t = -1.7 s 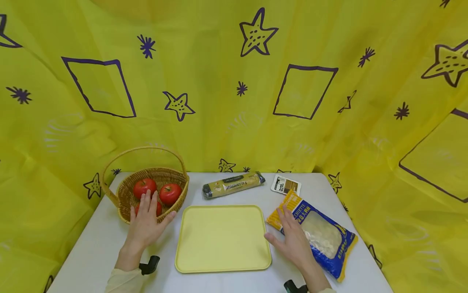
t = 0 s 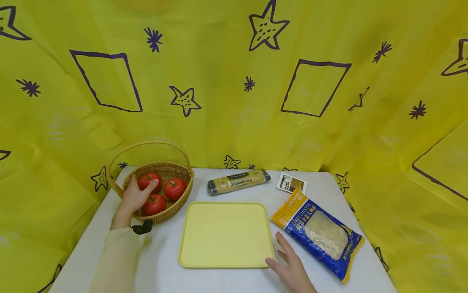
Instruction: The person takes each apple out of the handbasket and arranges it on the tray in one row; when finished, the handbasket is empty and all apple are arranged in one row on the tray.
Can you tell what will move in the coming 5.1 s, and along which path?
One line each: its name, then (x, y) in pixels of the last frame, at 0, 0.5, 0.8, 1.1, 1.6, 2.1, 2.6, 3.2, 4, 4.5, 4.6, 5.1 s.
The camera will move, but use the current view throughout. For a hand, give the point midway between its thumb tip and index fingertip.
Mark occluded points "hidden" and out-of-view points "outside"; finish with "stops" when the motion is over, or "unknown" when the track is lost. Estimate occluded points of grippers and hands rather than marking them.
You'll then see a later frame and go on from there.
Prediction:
red apple: (151, 182) (151, 182) (151, 182) (151, 182) (151, 182) (151, 181) (150, 181) (148, 174) (161, 170) (188, 180) (194, 182) (230, 201)
left hand: (146, 178) (148, 177) (149, 177) (150, 176) (156, 179) (156, 183) (155, 183) (152, 173) (164, 168) (191, 178) (198, 180) (235, 199)

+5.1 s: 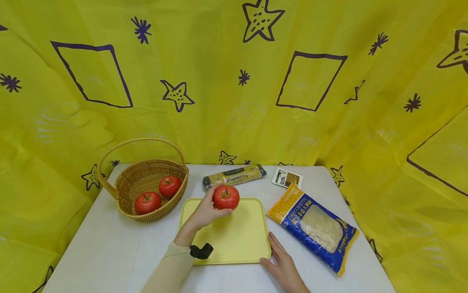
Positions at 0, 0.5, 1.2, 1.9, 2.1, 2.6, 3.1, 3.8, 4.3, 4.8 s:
red apple: (226, 198) (247, 211) (254, 219) stops
left hand: (231, 196) (252, 210) (260, 219) (258, 220) (259, 220) (244, 204) (195, 179) (158, 166) (164, 166) (172, 173)

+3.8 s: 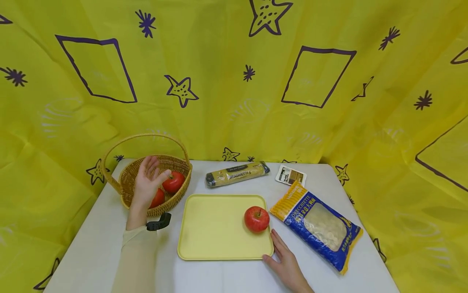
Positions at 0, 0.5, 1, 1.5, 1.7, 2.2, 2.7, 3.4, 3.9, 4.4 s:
red apple: (173, 181) (173, 181) (173, 181) (174, 182) (174, 182) (174, 181) (172, 172) (181, 171) (206, 188) (226, 209)
left hand: (162, 162) (168, 162) (175, 169) (177, 175) (179, 179) (179, 183) (175, 171) (186, 168) (214, 186) (235, 207)

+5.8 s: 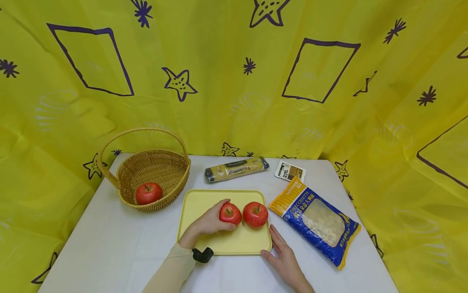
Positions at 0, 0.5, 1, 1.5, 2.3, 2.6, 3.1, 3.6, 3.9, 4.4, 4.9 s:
red apple: (148, 193) (148, 193) (148, 193) (148, 193) (148, 193) (148, 193) (149, 192) (149, 192) (149, 187) (155, 174) (176, 179)
left hand: (236, 213) (232, 208) (198, 181) (159, 166) (156, 172) (156, 176) (158, 189) (158, 197) (156, 188) (161, 173) (183, 178)

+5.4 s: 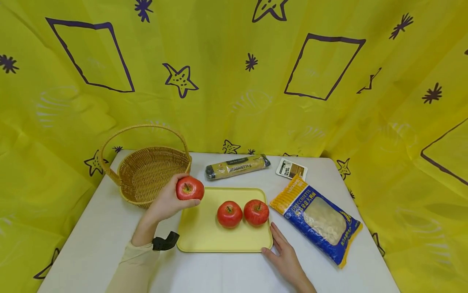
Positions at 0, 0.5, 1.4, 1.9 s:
red apple: (189, 190) (199, 204) (202, 213) (203, 213)
left hand: (197, 188) (207, 203) (210, 210) (211, 211)

